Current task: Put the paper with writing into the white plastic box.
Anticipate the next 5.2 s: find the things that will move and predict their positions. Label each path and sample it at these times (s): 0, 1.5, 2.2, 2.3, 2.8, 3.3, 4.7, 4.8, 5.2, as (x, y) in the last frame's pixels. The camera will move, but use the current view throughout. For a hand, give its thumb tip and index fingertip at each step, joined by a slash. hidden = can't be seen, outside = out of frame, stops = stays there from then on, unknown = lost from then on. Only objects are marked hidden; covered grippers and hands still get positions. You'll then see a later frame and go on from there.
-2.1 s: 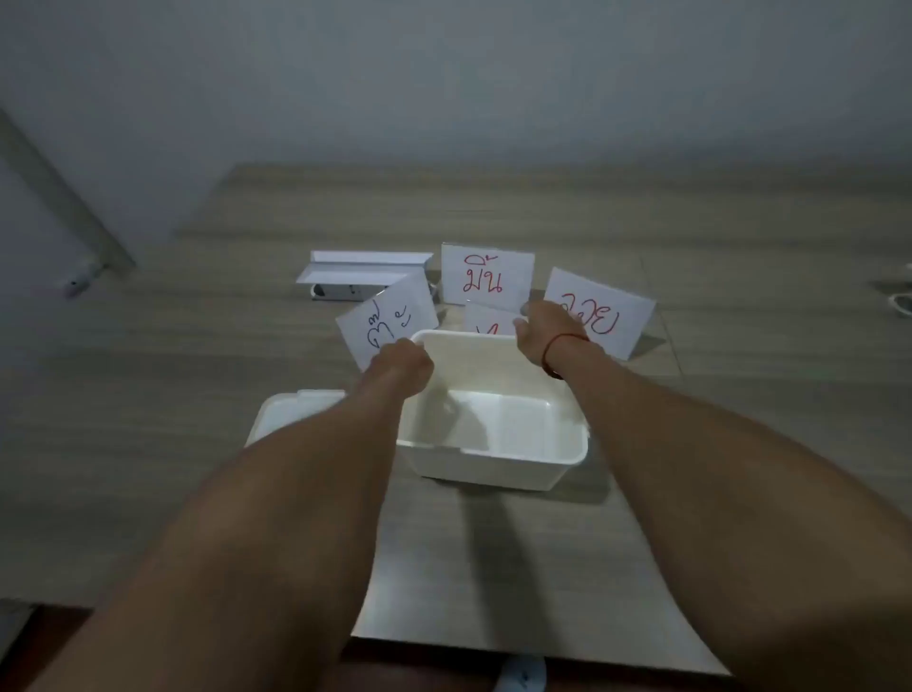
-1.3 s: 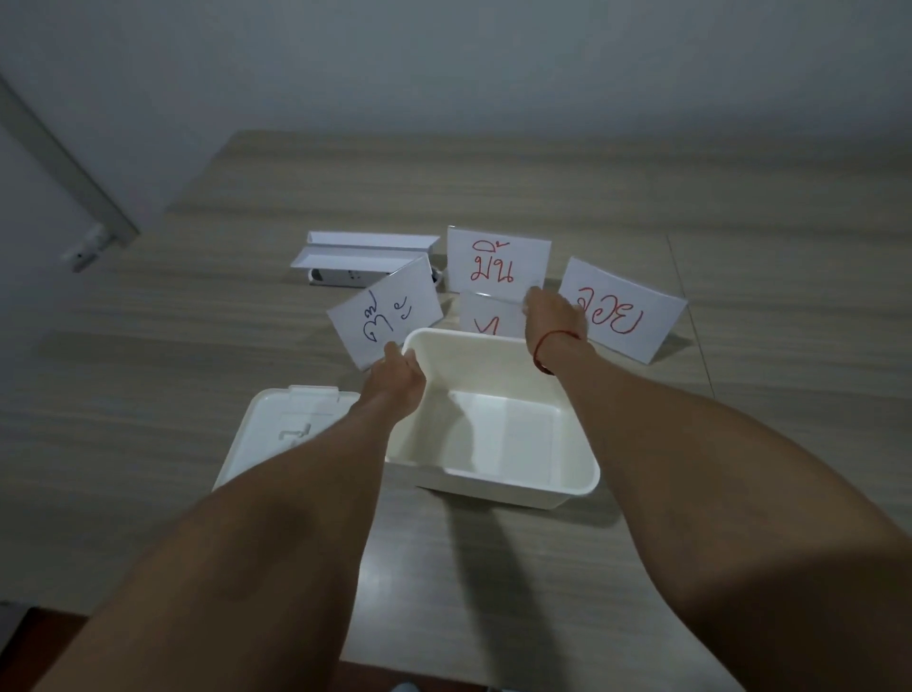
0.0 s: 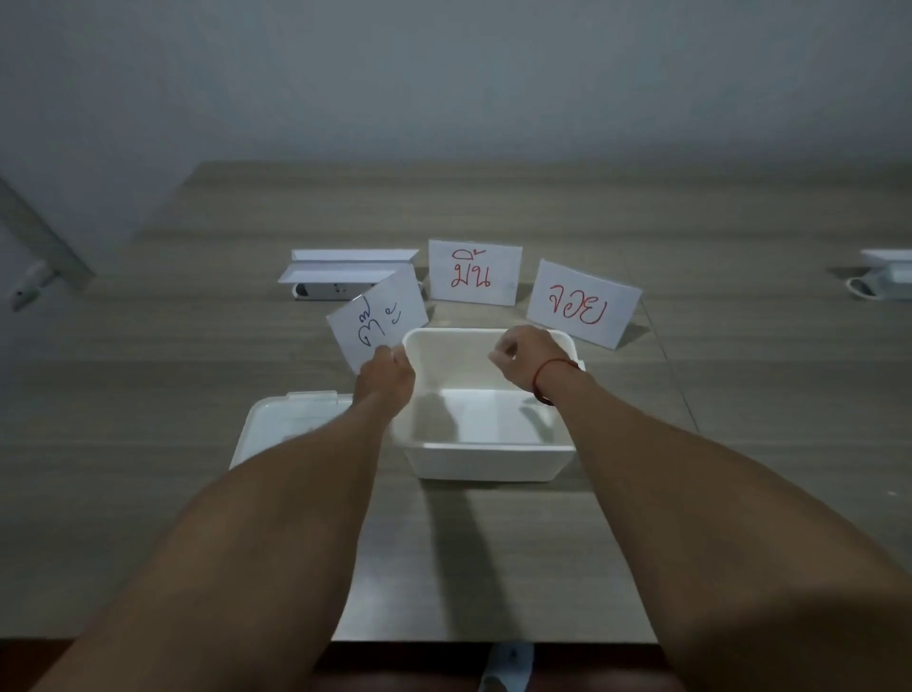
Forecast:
white plastic box: (487, 404) (469, 363) (476, 357) (476, 345) (505, 287) (502, 294) (482, 318) (484, 315) (482, 283)
paper card with dark writing: (378, 318) (449, 277) (473, 394) (473, 394) (473, 394) (473, 394) hidden hidden hidden
paper card with red writing จอย: (583, 304) (583, 304) (583, 304) (583, 304) (586, 290) (587, 266) (483, 361) stops
paper card with red writing มิ้น: (475, 273) (475, 273) (475, 273) (475, 273) (475, 273) (475, 273) (475, 273) (475, 273) (465, 253)
left hand: (393, 347)/(389, 359) (431, 223)/(412, 234) (416, 336)/(405, 317) (410, 329)/(394, 322) (414, 290)/(404, 302) (415, 296)/(411, 304) (404, 315)/(396, 321) (407, 307)/(397, 318) (403, 282)/(399, 300)
right hand: (492, 354)/(497, 358) (553, 354)/(565, 337) (559, 349)/(562, 342) (560, 338)/(563, 337) (580, 293)/(593, 267) (597, 249)/(590, 235) (477, 309)/(482, 315) (486, 295)/(491, 289) (487, 250)/(493, 244)

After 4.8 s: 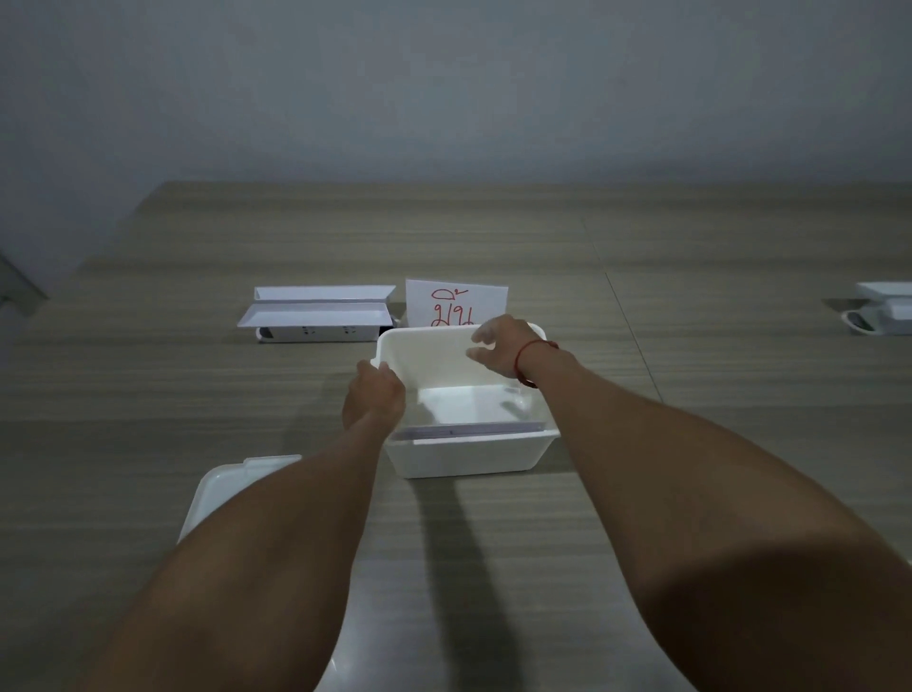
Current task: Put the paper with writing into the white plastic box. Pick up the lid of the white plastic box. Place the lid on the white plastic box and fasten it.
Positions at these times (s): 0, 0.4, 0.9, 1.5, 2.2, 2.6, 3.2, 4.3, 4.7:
white plastic box: (466, 401) (463, 355) (463, 342) (463, 367) (456, 379) (449, 404) stops
white plastic lid with handle: (231, 487) (231, 487) (231, 487) (231, 487) (231, 487) (231, 487) (268, 558) (175, 473) (246, 317)
paper card with red writing มิ้น: (456, 305) (444, 301) (436, 300) (458, 255) (459, 400) (443, 400) hidden hidden hidden
left hand: (379, 365)/(369, 374) (376, 333)/(373, 350) (377, 325)/(377, 340) (376, 352)/(370, 352) (369, 356)/(371, 367) (318, 354)/(317, 376) (145, 570)/(139, 598) outside (34, 332)/(93, 345)
right hand: (469, 353)/(475, 343) (470, 294)/(476, 285) (463, 291)/(457, 294) (497, 224)/(479, 208) (465, 389)/(464, 401) (403, 338)/(412, 330) (248, 461)/(269, 437) (206, 338)/(241, 376) unknown

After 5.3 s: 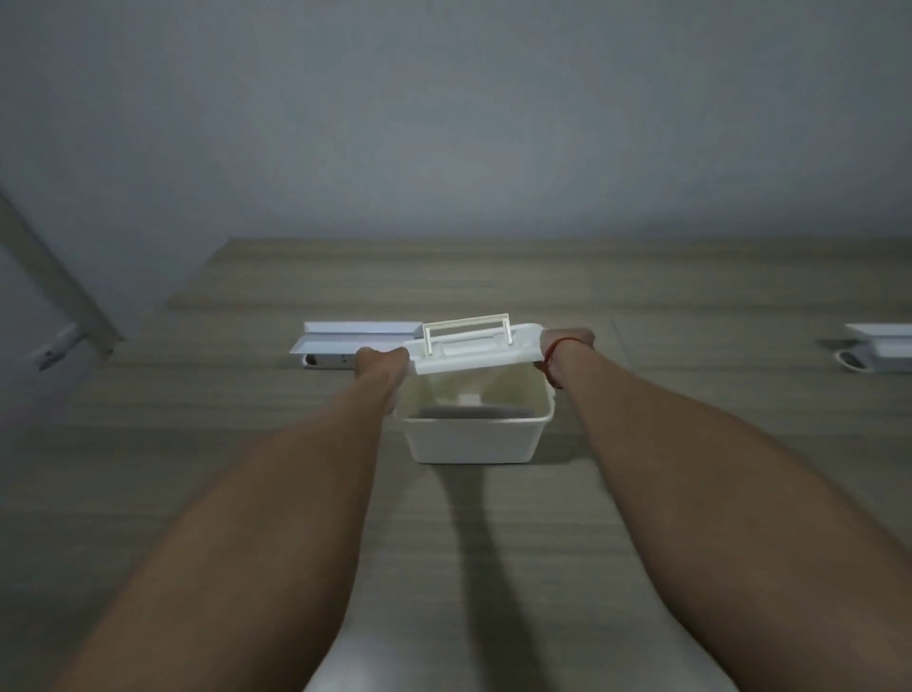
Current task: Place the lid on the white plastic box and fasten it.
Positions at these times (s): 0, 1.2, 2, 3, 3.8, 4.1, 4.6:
white plastic box: (475, 407) (475, 407) (475, 407) (475, 407) (468, 403) (471, 385) (471, 411)
white plastic lid with handle: (473, 347) (482, 353) (472, 357) (472, 356) (467, 358) (470, 341) (468, 368)
left hand: (400, 360)/(387, 363) (401, 389)/(393, 387) (414, 373)/(399, 392) (402, 365)/(400, 383) (423, 375)/(391, 373) (427, 358)/(397, 355) (433, 404)/(396, 385)
right hand: (542, 342)/(548, 337) (535, 386)/(548, 390) (529, 368)/(559, 390) (537, 368)/(544, 375) (515, 373)/(550, 374) (515, 355)/(549, 355) (517, 394)/(556, 382)

